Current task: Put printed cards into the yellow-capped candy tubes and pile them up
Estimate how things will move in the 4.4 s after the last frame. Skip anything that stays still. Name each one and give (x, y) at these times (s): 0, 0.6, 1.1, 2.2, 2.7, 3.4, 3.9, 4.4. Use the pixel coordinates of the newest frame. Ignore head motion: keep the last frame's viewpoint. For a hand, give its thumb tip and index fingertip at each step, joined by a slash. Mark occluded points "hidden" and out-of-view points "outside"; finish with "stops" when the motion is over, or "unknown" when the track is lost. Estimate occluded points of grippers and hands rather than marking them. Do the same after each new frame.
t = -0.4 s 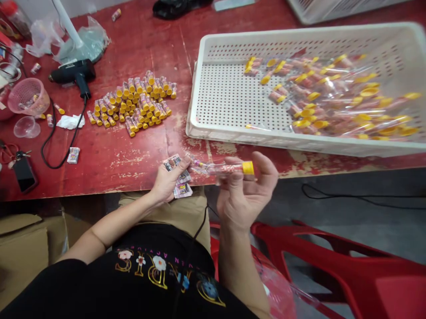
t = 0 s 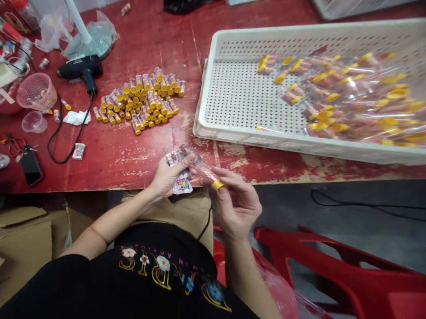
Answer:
stack of printed cards: (180, 172) (174, 174) (174, 176) (135, 157) (173, 152) (161, 168) (172, 176) (171, 176)
yellow-capped candy tube: (208, 175) (195, 171) (191, 166) (151, 107) hidden hidden hidden hidden
yellow-capped candy tube: hidden hidden hidden hidden hidden (190, 168) (196, 179) (197, 176)
left hand: (199, 155)/(190, 160) (191, 155)/(185, 157) (194, 163)/(186, 167) (138, 139)/(139, 145) (180, 132)/(173, 141) (166, 145)/(161, 154) (177, 152)/(173, 162) (180, 152)/(175, 162)
right hand: (219, 188)/(219, 181) (207, 186)/(212, 170) (196, 182)/(200, 168) (171, 110)/(166, 105) unknown

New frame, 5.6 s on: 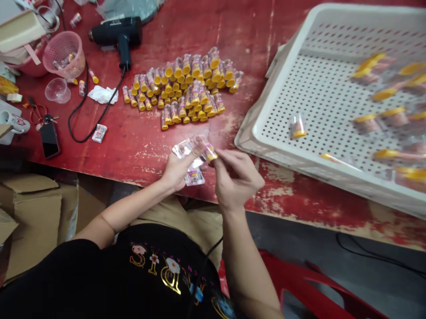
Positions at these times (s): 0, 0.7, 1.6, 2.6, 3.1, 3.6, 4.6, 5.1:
stack of printed cards: (189, 162) (192, 159) (202, 180) (201, 183) (207, 191) (167, 154) (201, 169) (202, 180)
yellow-capped candy tube: (298, 127) (292, 116) (242, 194) (232, 183) (232, 177) (180, 105) hidden hidden
yellow-capped candy tube: hidden hidden hidden hidden hidden hidden (234, 164) (300, 189)
left hand: (206, 140)/(201, 144) (203, 137)/(196, 146) (212, 155)/(217, 160) (230, 167)/(217, 167) (242, 185)/(226, 175) (164, 135)/(173, 135) (223, 149)/(209, 151) (222, 151)/(206, 161)
right hand: (218, 156)/(218, 146) (278, 109)/(293, 118) (229, 193)/(241, 186) (234, 209)/(251, 196) (232, 192)/(243, 181) (183, 112)/(177, 108) (214, 164)/(220, 162) (299, 190)/(289, 168)

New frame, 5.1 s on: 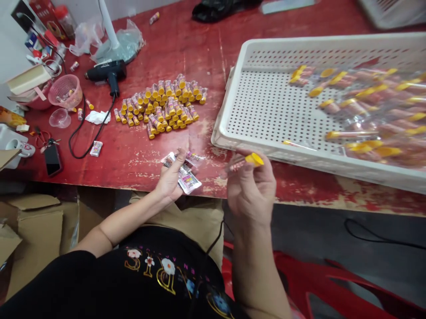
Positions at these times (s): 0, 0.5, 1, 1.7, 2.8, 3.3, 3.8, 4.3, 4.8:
stack of printed cards: (182, 173) (191, 180) (188, 175) (188, 179) (154, 171) (147, 139) (143, 134) (192, 166) (208, 181)
yellow-capped candy tube: (245, 163) (238, 174) (237, 180) (212, 177) (180, 107) hidden hidden hidden hidden
yellow-capped candy tube: hidden hidden hidden hidden hidden (336, 113) (304, 146) (234, 168) (251, 181)
left hand: (191, 146)/(184, 157) (205, 154)/(197, 161) (198, 150)/(192, 155) (207, 159)/(200, 162) (159, 156)/(160, 155) (156, 128)/(155, 137) (152, 120)/(150, 127) (205, 144)/(199, 156) (243, 160)/(214, 167)
right hand: (241, 162)/(237, 150) (244, 177)/(259, 170) (242, 186)/(256, 178) (219, 196)/(233, 178) (189, 108)/(184, 100) (317, 108)/(321, 116) (285, 151)/(294, 144) (215, 159)/(216, 157) (242, 166)/(233, 174)

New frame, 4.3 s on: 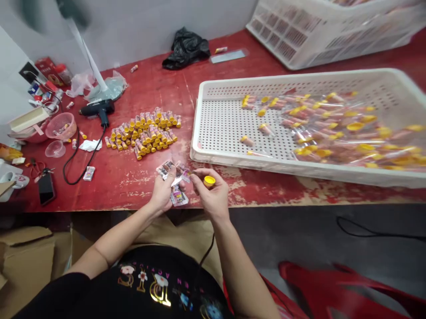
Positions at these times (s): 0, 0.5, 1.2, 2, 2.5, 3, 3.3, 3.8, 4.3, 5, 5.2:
stack of printed cards: (173, 183) (186, 194) (199, 195) (189, 199) (187, 201) (154, 176) (136, 179) (176, 174) (199, 184) (199, 187) (201, 192)
yellow-capped candy tube: (206, 181) (220, 191) (260, 196) (221, 206) (203, 188) (158, 156) (160, 131) hidden hidden hidden hidden
yellow-capped candy tube: (247, 140) (247, 140) (247, 140) (247, 140) (247, 140) (247, 140) (247, 140) (225, 154) (249, 180) (277, 203) (263, 205)
left hand: (178, 164)/(178, 173) (207, 174)/(191, 182) (217, 165)/(203, 181) (209, 184)/(202, 191) (207, 187)/(202, 191) (156, 156)/(160, 163) (134, 161)/(140, 164) (184, 156)/(179, 161) (219, 169)/(201, 169) (207, 169)/(210, 178) (210, 167)/(208, 182)
right hand: (190, 175)/(192, 173) (209, 179)/(206, 186) (281, 193)/(265, 179) (232, 217)/(233, 209) (211, 198)/(214, 192) (167, 158)/(167, 155) (169, 132)/(163, 130) (209, 153)/(211, 149) (215, 171)/(218, 169) (269, 202)/(275, 189) (278, 210)/(282, 195)

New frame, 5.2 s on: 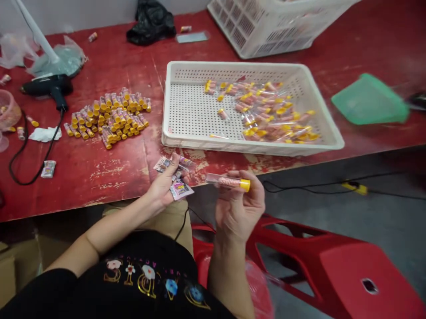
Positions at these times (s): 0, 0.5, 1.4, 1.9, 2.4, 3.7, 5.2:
stack of printed cards: (174, 177) (176, 183) (145, 175) (121, 177) (144, 175) (167, 174) (154, 182)
yellow-capped candy tube: (228, 183) (202, 174) (152, 136) (114, 129) hidden hidden hidden
yellow-capped candy tube: hidden hidden hidden hidden hidden (196, 169) (170, 168)
left hand: (182, 151)/(180, 167) (189, 156)/(185, 170) (143, 152)/(151, 157) (117, 158)/(123, 161) (152, 154)/(149, 159) (177, 158)/(168, 162) (174, 173)/(168, 174)
right hand: (239, 186)/(242, 172) (214, 190)/(217, 173) (158, 140)/(158, 137) (115, 128)/(111, 127) unknown

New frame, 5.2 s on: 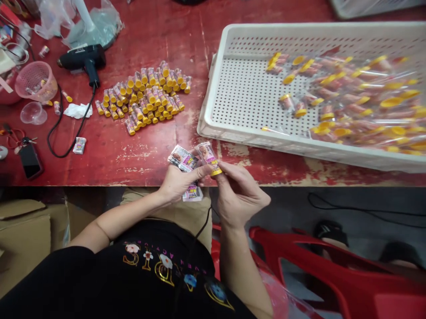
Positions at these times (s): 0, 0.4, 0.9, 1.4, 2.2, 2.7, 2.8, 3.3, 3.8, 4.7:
stack of printed cards: (186, 172) (151, 154) (146, 155) (194, 152) (197, 155) (197, 165) (196, 165) (199, 167) (202, 171) (142, 157)
yellow-capped candy tube: (209, 159) (165, 126) hidden hidden hidden hidden hidden hidden hidden hidden
yellow-capped candy tube: hidden hidden hidden (229, 146) (268, 143) (245, 171) (246, 174) (240, 172) (229, 168) (149, 103)
left hand: (217, 165)/(204, 165) (154, 132)/(163, 139) (146, 133)/(156, 133) (215, 133)/(199, 141) (216, 128)/(201, 144) (224, 145)/(204, 152) (223, 147)/(205, 151) (226, 147)/(208, 152) (238, 161)/(219, 160) (136, 135)/(146, 138)
right hand: (214, 172)/(220, 163) (172, 132)/(172, 126) (153, 139)/(157, 138) (221, 139)/(216, 146) (264, 147)/(281, 120) (256, 182)/(267, 160) (257, 185)/(267, 163) (253, 188)/(261, 170) (236, 185)/(243, 170) (153, 107)/(150, 106)

